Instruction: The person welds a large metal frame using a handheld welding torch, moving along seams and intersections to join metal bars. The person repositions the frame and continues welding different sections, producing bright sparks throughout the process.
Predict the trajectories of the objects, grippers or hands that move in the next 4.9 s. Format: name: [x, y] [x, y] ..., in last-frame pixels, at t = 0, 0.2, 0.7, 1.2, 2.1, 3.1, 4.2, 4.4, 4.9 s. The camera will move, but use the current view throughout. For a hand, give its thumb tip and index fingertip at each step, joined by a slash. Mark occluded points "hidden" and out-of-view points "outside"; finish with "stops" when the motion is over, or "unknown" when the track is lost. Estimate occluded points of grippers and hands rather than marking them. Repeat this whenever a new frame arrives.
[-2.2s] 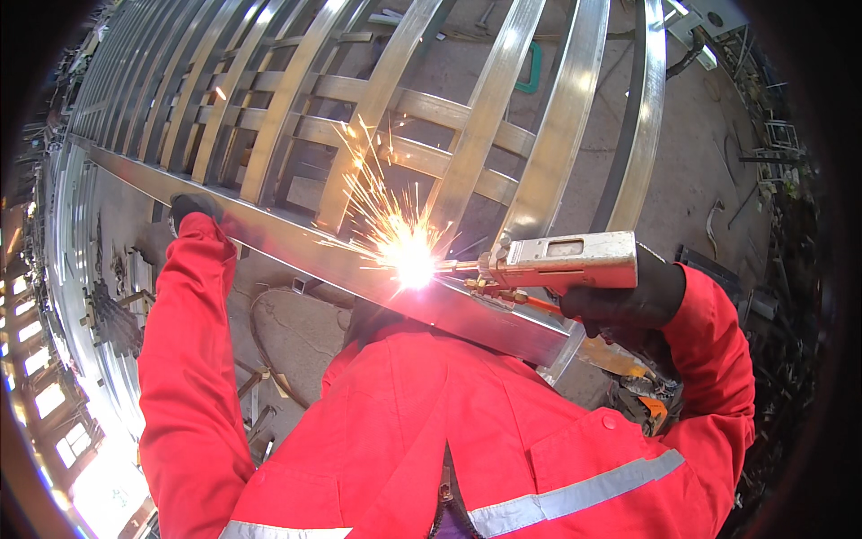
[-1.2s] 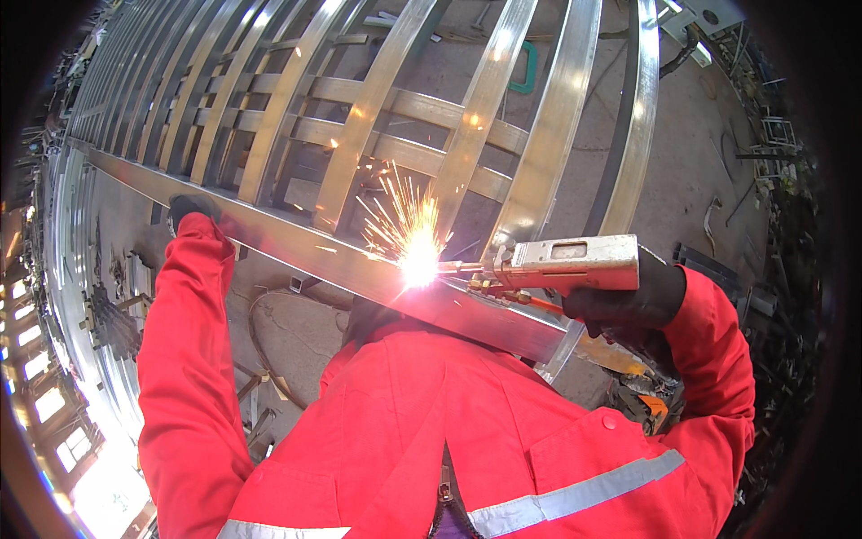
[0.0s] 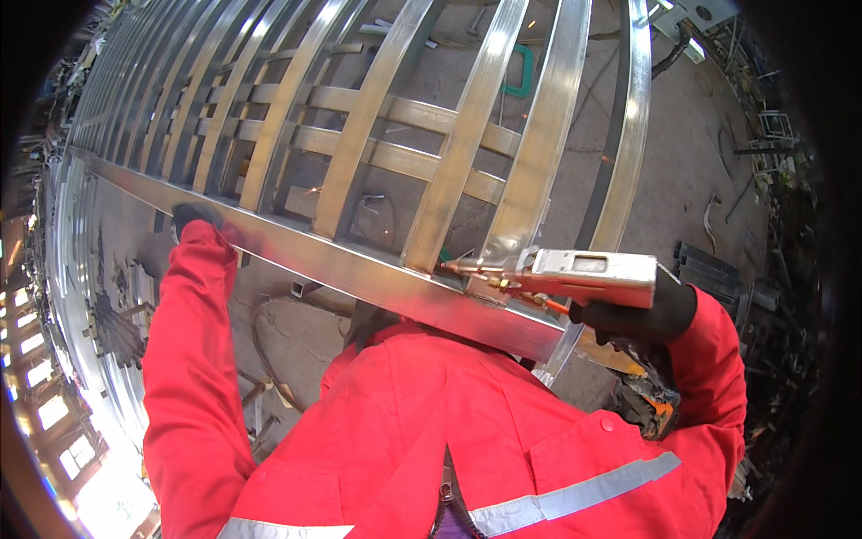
silver and red welding torch: [586, 278] [657, 250] [743, 276] [635, 236] [586, 296] [587, 286] stops
left hand: [204, 225]/[201, 222] [195, 229]/[195, 229] [183, 218]/[181, 219] [174, 227]/[171, 228] [188, 184]/[213, 187] [372, 333]/[370, 344] [496, 354]/[480, 362] [498, 366]/[481, 373] [585, 336]/[577, 341]
right hand: [589, 313]/[569, 283] [660, 287]/[640, 260] [729, 283]/[710, 278] [630, 227]/[624, 237] [618, 294]/[614, 286] [568, 405]/[577, 395] [587, 435]/[583, 433] [615, 414]/[611, 411] [686, 351]/[684, 349]

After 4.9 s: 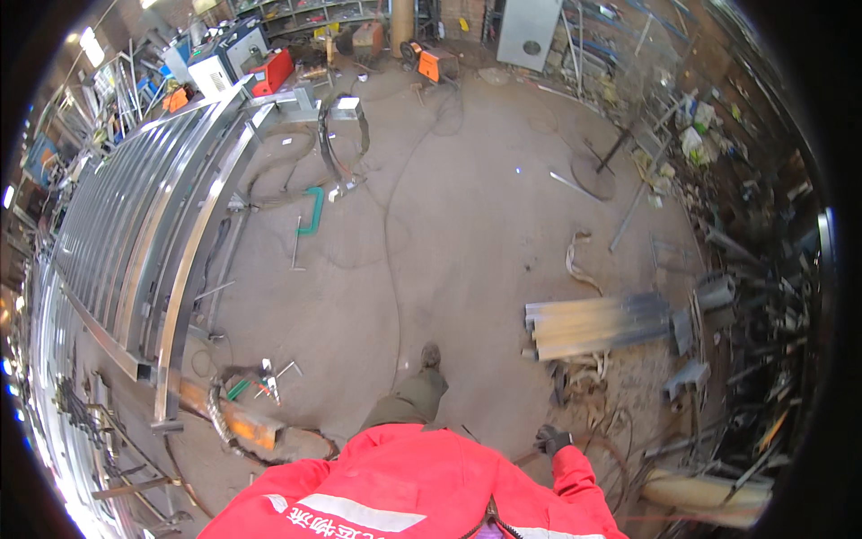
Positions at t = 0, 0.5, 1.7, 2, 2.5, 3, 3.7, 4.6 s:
silver and red welding torch: [345, 187] [345, 187] [309, 178] [304, 108] [250, 34] outside [219, 38] [212, 76]
left hand: [354, 436]/[355, 443] [357, 265]/[356, 274] [316, 186]/[319, 184] [322, 116]/[329, 116] [302, 29]/[291, 31] [300, 25]/[278, 35] [271, 14]/[270, 17] [243, 44]/[245, 57]
right hand: [539, 428]/[537, 427] [569, 300]/[566, 303] [485, 123]/[484, 124] [405, 84]/[408, 87] [281, 19]/[275, 31] outside [243, 22]/[234, 29] [222, 58]/[220, 66]

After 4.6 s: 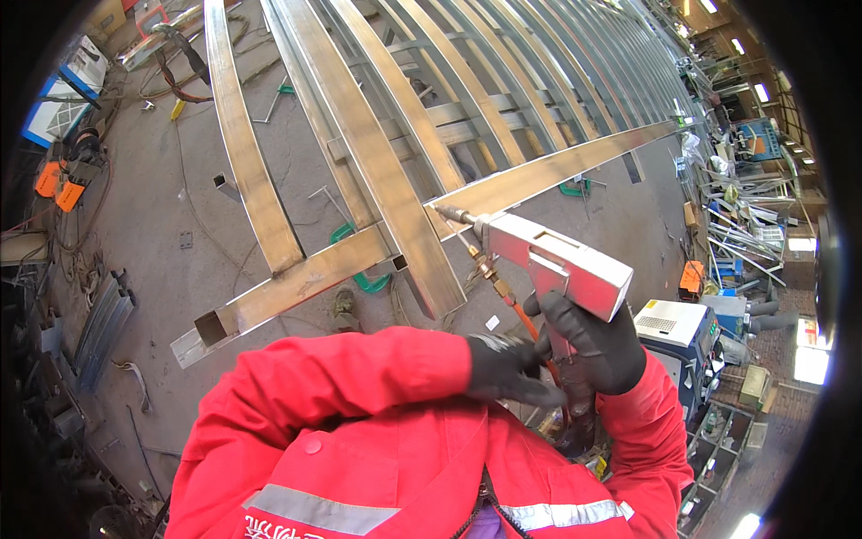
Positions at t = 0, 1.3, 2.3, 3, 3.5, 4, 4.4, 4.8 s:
silver and red welding torch: [555, 267] [530, 271] [528, 273] stops
left hand: [554, 401]/[544, 375] [508, 357]/[506, 315] [507, 359]/[507, 314] [507, 360]/[500, 320] [507, 364]/[495, 322] stops
right hand: [544, 312]/[538, 295] [521, 312]/[517, 299] [518, 311]/[516, 297] [520, 314]/[517, 308] [519, 316]/[518, 307] unknown

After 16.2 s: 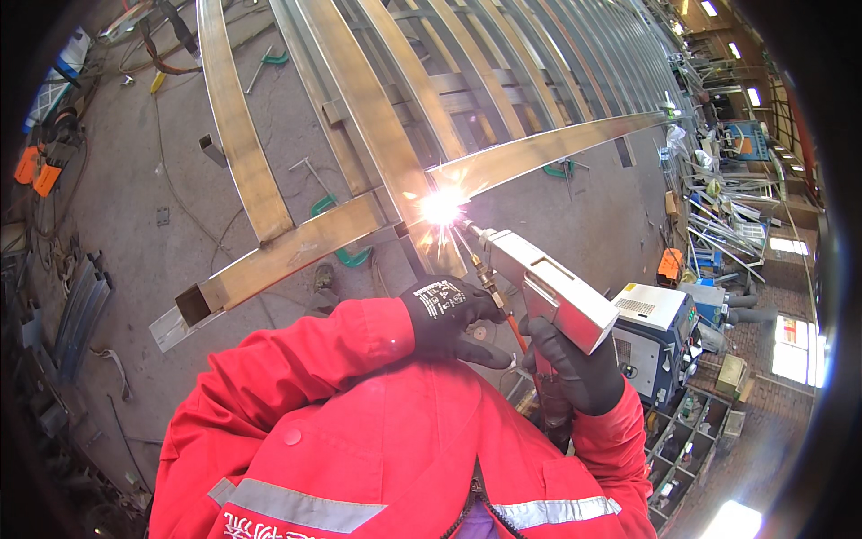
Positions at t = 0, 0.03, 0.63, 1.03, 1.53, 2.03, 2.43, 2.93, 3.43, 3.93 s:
silver and red welding torch: [551, 287] [551, 287] [552, 288] [551, 287] [550, 284] [568, 299] [614, 327] [661, 352] [683, 261] [681, 130]
left hand: [497, 366]/[498, 313] [496, 366]/[498, 313] [496, 363]/[496, 311] [497, 364]/[492, 311] [497, 363]/[494, 308] [484, 357]/[494, 315] [459, 334]/[464, 303] [505, 326]/[500, 314] [540, 276]/[536, 269] [477, 271]/[439, 265]
right hand: [536, 327]/[533, 309] [537, 328]/[533, 310] [541, 325]/[538, 310] [538, 325]/[535, 313] [538, 323]/[533, 309] [558, 336]/[552, 309] [603, 357]/[602, 330] [654, 366]/[650, 352] [685, 281]/[672, 273] [695, 156]/[670, 132]

